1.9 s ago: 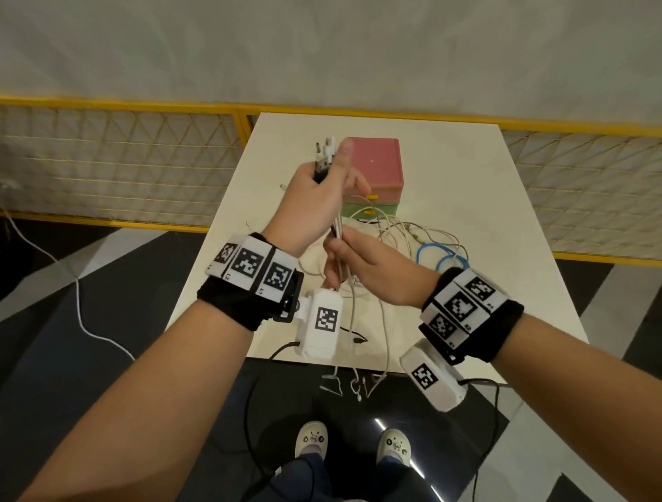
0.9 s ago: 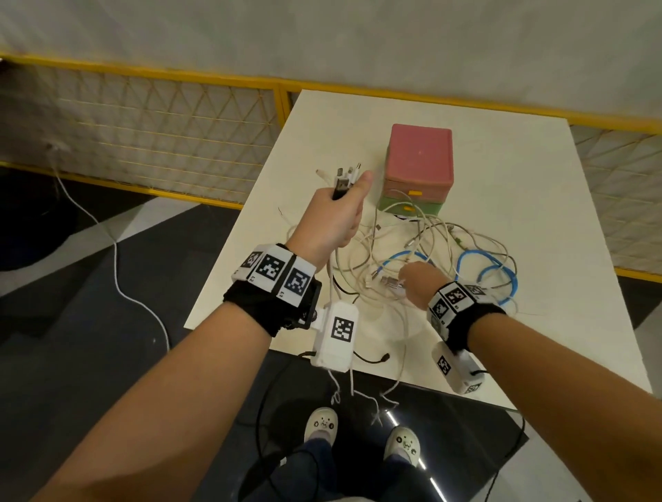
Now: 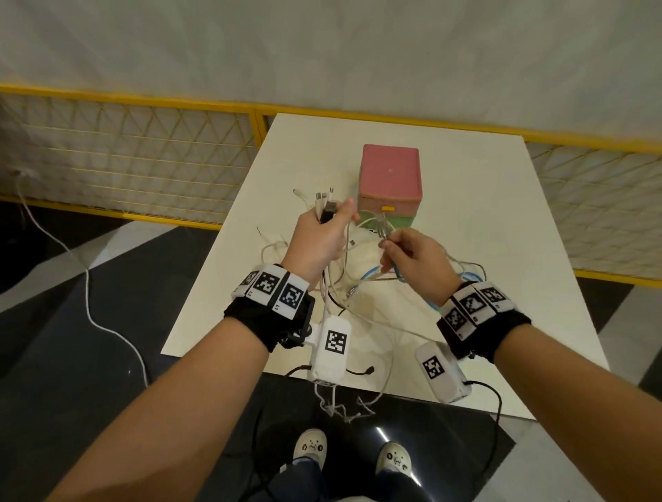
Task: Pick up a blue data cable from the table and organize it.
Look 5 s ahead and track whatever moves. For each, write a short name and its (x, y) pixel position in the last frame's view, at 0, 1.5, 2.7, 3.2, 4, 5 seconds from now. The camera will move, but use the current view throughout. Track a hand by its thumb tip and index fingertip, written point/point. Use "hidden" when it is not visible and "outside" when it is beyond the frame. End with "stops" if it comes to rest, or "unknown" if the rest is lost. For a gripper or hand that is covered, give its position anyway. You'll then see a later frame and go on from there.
bundle of white and black cables: (327, 288) (351, 252) (366, 256) (332, 221) (348, 256) (365, 279)
blue data cable: (429, 295) (476, 226) (477, 211) (467, 137) (431, 435) (402, 450)
left hand: (351, 197)/(356, 223) (399, 126)/(384, 167) (448, 144)/(461, 154) (364, 47)/(357, 84) (403, 105)/(383, 172) (395, 118)/(382, 198)
right hand: (384, 243)/(384, 251) (443, 167)/(447, 193) (439, 150)/(434, 154) (461, 182)/(459, 204) (425, 254)/(447, 273) (364, 298)/(360, 305)

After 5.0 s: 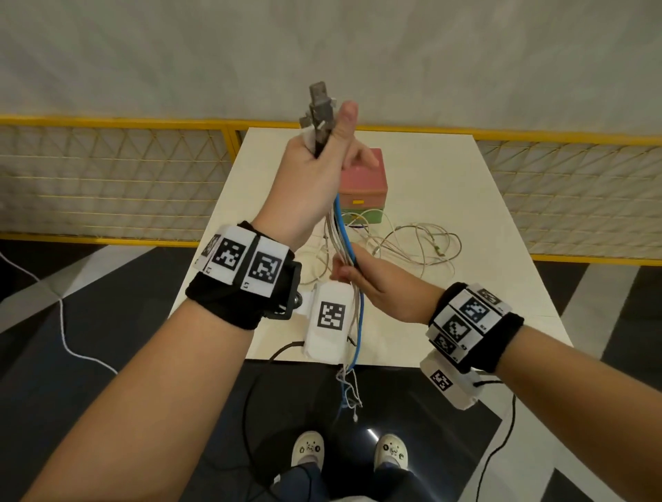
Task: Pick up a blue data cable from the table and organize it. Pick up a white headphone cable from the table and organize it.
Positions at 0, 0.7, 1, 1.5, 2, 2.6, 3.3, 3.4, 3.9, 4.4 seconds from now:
bundle of white and black cables: (338, 241) (356, 290) (347, 282) (363, 282) (376, 281) (309, 255) (288, 268) (286, 267) (308, 265) (326, 235)
blue data cable: (358, 285) (363, 322) (363, 306) (365, 314) (380, 304) (318, 275) (304, 281) (303, 280) (310, 268) (328, 242)
white headphone cable: hidden hidden hidden hidden hidden (356, 266) (356, 266) (346, 263) (372, 240) (352, 218)
left hand: (347, 103)/(343, 165) (370, 170)/(382, 222) (388, 187)/(396, 223) (369, 161)/(380, 199) (390, 205)/(389, 215) (312, 140)/(298, 176) (307, 181)/(318, 208) (303, 182)/(318, 203) (343, 207)/(343, 223) (355, 146)/(346, 176)
right hand: (341, 264)/(338, 272) (335, 240)/(330, 259) (336, 241)/(328, 247) (349, 229)/(349, 248) (351, 236)/(354, 239) (338, 323)/(326, 312) (343, 290)/(340, 283) (343, 287)/(338, 278) (362, 195)/(365, 182) (351, 219)/(347, 240)

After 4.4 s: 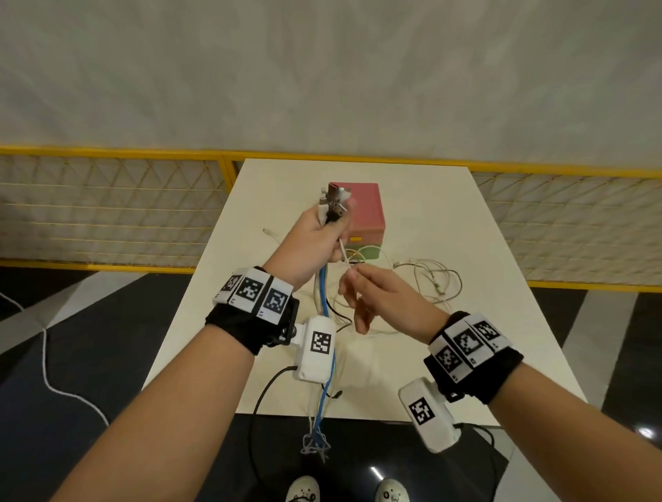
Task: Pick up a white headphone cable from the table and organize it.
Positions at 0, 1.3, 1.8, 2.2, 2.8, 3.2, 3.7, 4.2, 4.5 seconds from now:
bundle of white and black cables: (322, 290) (291, 263) (311, 274) (292, 266) (284, 258) (287, 282) (289, 337) (270, 353) (312, 348)
blue data cable: (324, 297) (295, 270) (312, 276) (294, 268) (289, 264) (292, 288) (295, 344) (270, 357) (316, 369)
white headphone cable: (350, 269) (410, 209) (412, 190) (406, 193) (451, 194) (491, 259) (517, 379) (479, 438) (412, 420)
left hand: (352, 197)/(342, 228) (284, 147)/(300, 144) (342, 196)/(370, 185) (293, 159)/(308, 129) (276, 151)/(297, 134) (294, 172)/(316, 162) (301, 208)/(317, 217) (319, 263)/(331, 297) (360, 218)/(395, 268)
right hand: (349, 271)/(344, 293) (411, 210)/(412, 232) (382, 158)/(382, 165) (405, 168)/(402, 187) (429, 144)/(424, 165) (424, 194)/(429, 211) (435, 272)/(420, 298) (417, 350)/(419, 369) (386, 347)/(400, 340)

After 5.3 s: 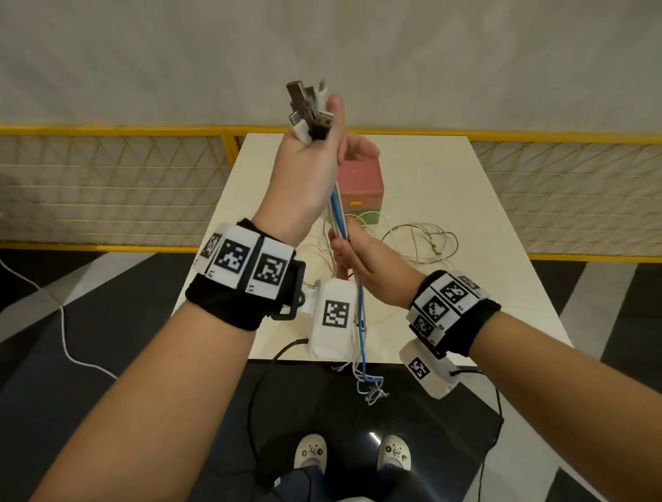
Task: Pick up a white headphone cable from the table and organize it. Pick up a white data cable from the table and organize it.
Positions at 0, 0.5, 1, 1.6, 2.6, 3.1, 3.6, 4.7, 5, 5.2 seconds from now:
bundle of white and black cables: (340, 228) (321, 248) (278, 272) (276, 266) (306, 209) (304, 211) (327, 221) (313, 209) (321, 216) (340, 230)
blue data cable: (358, 290) (328, 264) (280, 274) (281, 272) (314, 224) (305, 218) (329, 224) (319, 217) (328, 236) (341, 240)
white data cable: hidden (356, 277) (356, 277) (328, 262) (363, 229) (408, 181) (403, 142) (430, 155) (375, 276) (367, 273)
left hand: (331, 101)/(337, 161) (329, 117)/(327, 170) (303, 192)/(302, 216) (280, 185)/(295, 207) (272, 89)/(291, 124) (332, 97)/(362, 116) (363, 126)/(376, 137) (345, 80)/(357, 92) (349, 95)/(382, 149) (382, 115)/(422, 149)
right hand: (333, 235)/(335, 247) (321, 312)/(318, 303) (319, 306)/(326, 305) (328, 267)/(330, 270) (371, 246)/(373, 267) (422, 193)/(428, 214) (403, 145)/(411, 168) (415, 144)/(418, 160) (391, 200)/(411, 228) (361, 206)/(355, 209)

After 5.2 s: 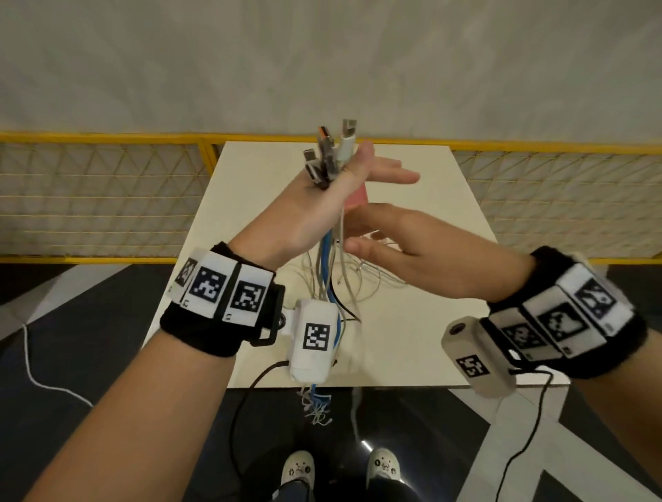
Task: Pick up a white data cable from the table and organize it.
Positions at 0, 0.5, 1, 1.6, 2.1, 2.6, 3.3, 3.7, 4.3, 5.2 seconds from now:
bundle of white and black cables: (325, 266) (326, 268) (357, 322) (362, 296) (364, 293) (322, 247) (298, 251) (293, 254) (319, 256) (307, 229)
blue data cable: (326, 277) (332, 283) (367, 335) (369, 327) (374, 317) (333, 263) (320, 282) (319, 285) (323, 264) (312, 242)
white data cable: hidden hidden hidden hidden hidden (360, 237) (360, 237) (339, 210) (398, 110) (386, 100)
left hand: (368, 144)/(410, 179) (314, 127)/(363, 196) (376, 231)/(377, 198) (360, 198)/(388, 193) (380, 213)/(378, 229) (327, 123)/(313, 166) (319, 159)/(303, 195) (301, 154)/(299, 192) (343, 164)/(347, 178) (323, 117)/(314, 160)
right hand: (347, 241)/(341, 239) (323, 284)/(327, 294) (326, 257)/(332, 271) (337, 235)/(341, 260) (336, 238)/(334, 237) (325, 273)/(327, 282) (359, 282)/(348, 280) (338, 255)/(334, 250) (348, 205)/(342, 215) (354, 199)/(344, 202)

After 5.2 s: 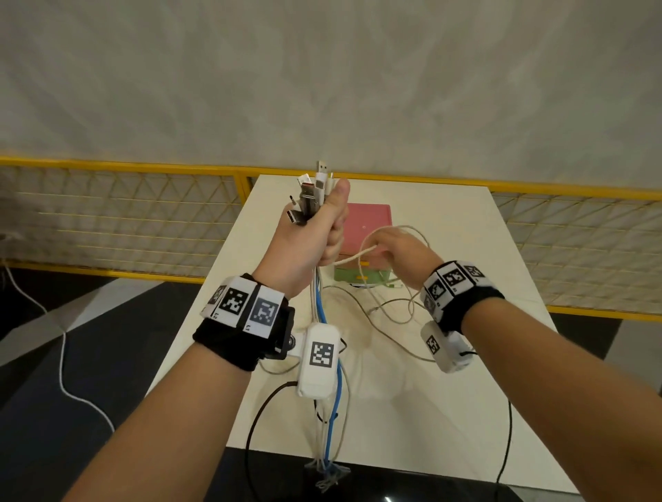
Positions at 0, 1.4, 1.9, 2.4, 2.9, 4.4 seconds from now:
bundle of white and black cables: (317, 299) (319, 318) (306, 306) (290, 325) (303, 335) (284, 356)
blue data cable: (322, 315) (323, 405) (316, 423) (306, 414) (309, 438) (294, 465)
white data cable: (388, 248) (410, 241) (400, 276) (452, 196) (454, 254) (322, 413)
left hand: (343, 180)/(330, 225) (374, 187)/(364, 205) (305, 139)/(307, 167) (303, 192)/(306, 213) (327, 206)/(326, 221) (299, 225)/(306, 240)
right hand: (377, 252)/(366, 253) (388, 188)/(386, 200) (395, 244)/(393, 258) (445, 160)/(425, 152) (438, 207)/(425, 204) (403, 308)/(392, 309)

